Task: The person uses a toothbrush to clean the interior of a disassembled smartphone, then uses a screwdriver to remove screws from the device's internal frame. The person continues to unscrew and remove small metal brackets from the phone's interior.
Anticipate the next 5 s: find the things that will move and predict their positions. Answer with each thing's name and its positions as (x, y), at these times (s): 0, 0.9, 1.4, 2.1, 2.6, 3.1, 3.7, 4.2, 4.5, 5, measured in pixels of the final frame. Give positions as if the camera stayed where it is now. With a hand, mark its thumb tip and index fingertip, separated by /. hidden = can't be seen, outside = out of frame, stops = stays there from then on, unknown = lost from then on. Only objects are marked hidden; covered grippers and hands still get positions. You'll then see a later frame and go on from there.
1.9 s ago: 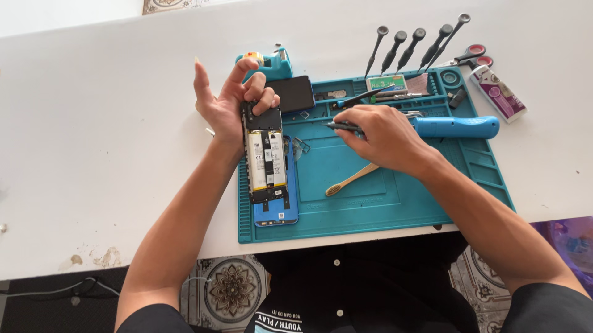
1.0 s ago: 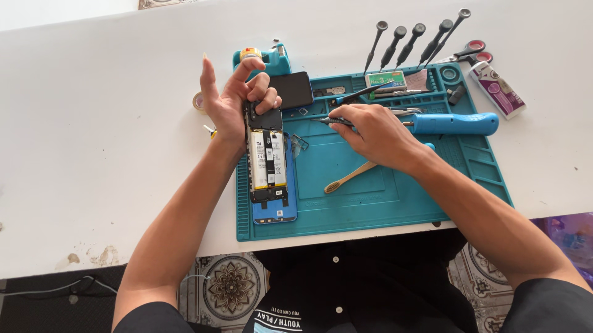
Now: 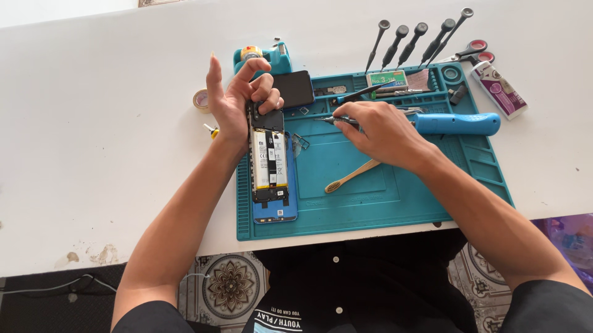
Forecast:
opened smartphone with exposed battery: (268, 151) (269, 152) (270, 153) (272, 154) (278, 160) (278, 163) (277, 163) (276, 159) (275, 147) (275, 132)
grey precision screwdriver: (348, 121) (350, 123) (355, 120) (351, 116) (349, 110) (350, 108) (340, 125) (334, 164) (334, 169) (351, 118)
left hand: (207, 60)/(265, 74) (212, 61)/(269, 75) (217, 59)/(271, 75) (221, 62)/(274, 77) (234, 66)/(284, 84) (228, 67)/(282, 81) (214, 70)/(280, 81) (203, 70)/(271, 72) (187, 66)/(257, 62) (197, 89)/(245, 90)
right hand: (338, 125)/(338, 115) (339, 126)/(339, 116) (348, 124)/(348, 116) (340, 121)/(340, 110) (345, 113)/(342, 105) (350, 100)/(346, 103) (342, 119)/(334, 121) (337, 163)/(328, 161) (339, 170)/(326, 164) (363, 107)/(356, 110)

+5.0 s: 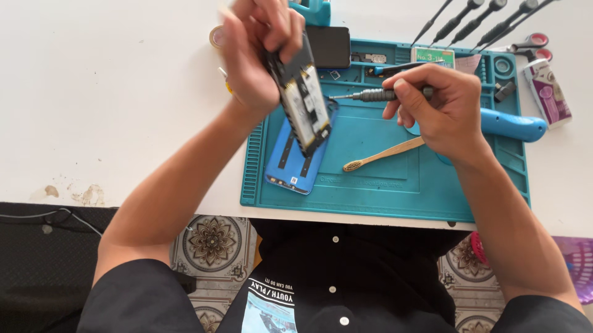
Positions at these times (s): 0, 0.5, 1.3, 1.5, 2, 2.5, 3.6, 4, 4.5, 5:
opened smartphone with exposed battery: (300, 93) (321, 84) (327, 92) (327, 92) (326, 93) (326, 93) (325, 93) (326, 93) (327, 97) (327, 101)
grey precision screwdriver: (382, 94) (392, 91) (408, 58) (395, 66) (387, 72) (374, 86) (372, 85) (373, 85) (378, 85) (382, 89)
left hand: (222, 21)/(273, 36) (331, 45)/(341, 10) (297, 33)/(365, 26) (297, 33)/(366, 26) (296, 34)/(364, 28) (296, 33)/(366, 30) (294, 32)/(364, 30) (296, 32)/(365, 32) (306, 45)/(362, 36) (326, 56)/(356, 42)
right hand: (399, 84)/(389, 87) (413, 83)/(399, 81) (419, 61)/(410, 51) (406, 70)/(400, 57) (395, 79)/(390, 63) (379, 92)/(373, 76) (376, 90)/(372, 77) (377, 89)/(372, 74) (383, 85)/(381, 73) (368, 94)/(373, 81)

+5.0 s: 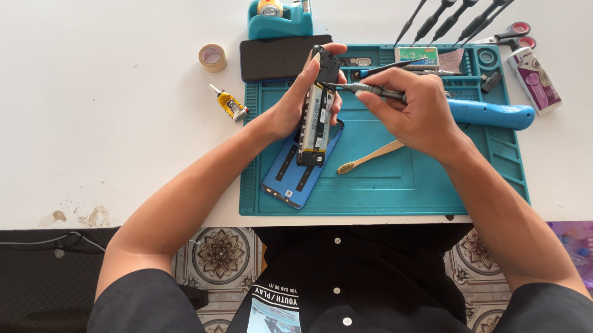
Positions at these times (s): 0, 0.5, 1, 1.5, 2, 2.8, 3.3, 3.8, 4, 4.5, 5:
opened smartphone with exposed battery: (319, 106) (318, 109) (318, 110) (317, 112) (316, 112) (316, 112) (329, 111) (334, 106) (334, 106) (330, 109) (322, 113)
grey precision screwdriver: (371, 90) (375, 91) (374, 95) (374, 95) (373, 94) (372, 92) (384, 97) (389, 89) (389, 90) (385, 89) (377, 97)
left hand: (313, 63)/(342, 47) (320, 67)/(349, 56) (321, 66)/(348, 58) (322, 68)/(350, 61) (321, 70)/(349, 61) (323, 68)/(349, 62) (341, 65)/(361, 61) (347, 61)/(363, 53) (352, 59)/(364, 53) (346, 62)/(363, 57) (333, 68)/(353, 63)
right hand: (358, 97)/(361, 83) (359, 105)/(366, 83) (361, 102)/(365, 89) (357, 104)/(373, 92) (361, 101)/(370, 86) (361, 107)/(376, 74) (371, 105)/(380, 85) (375, 94)/(387, 81) (380, 94)/(383, 84) (372, 103)/(379, 76) (367, 114)/(371, 81)

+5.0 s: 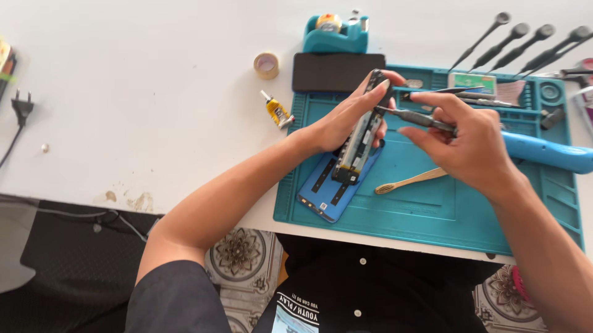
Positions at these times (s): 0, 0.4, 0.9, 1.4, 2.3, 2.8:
left hand: (381, 86)/(400, 83) (374, 82)/(396, 82) (373, 84)/(394, 83) (371, 86)/(393, 84) stops
right hand: (409, 135)/(418, 103) (404, 123)/(414, 114) (401, 128)/(408, 109) (400, 132)/(409, 106) (399, 127)/(405, 114) (397, 120)/(405, 123)

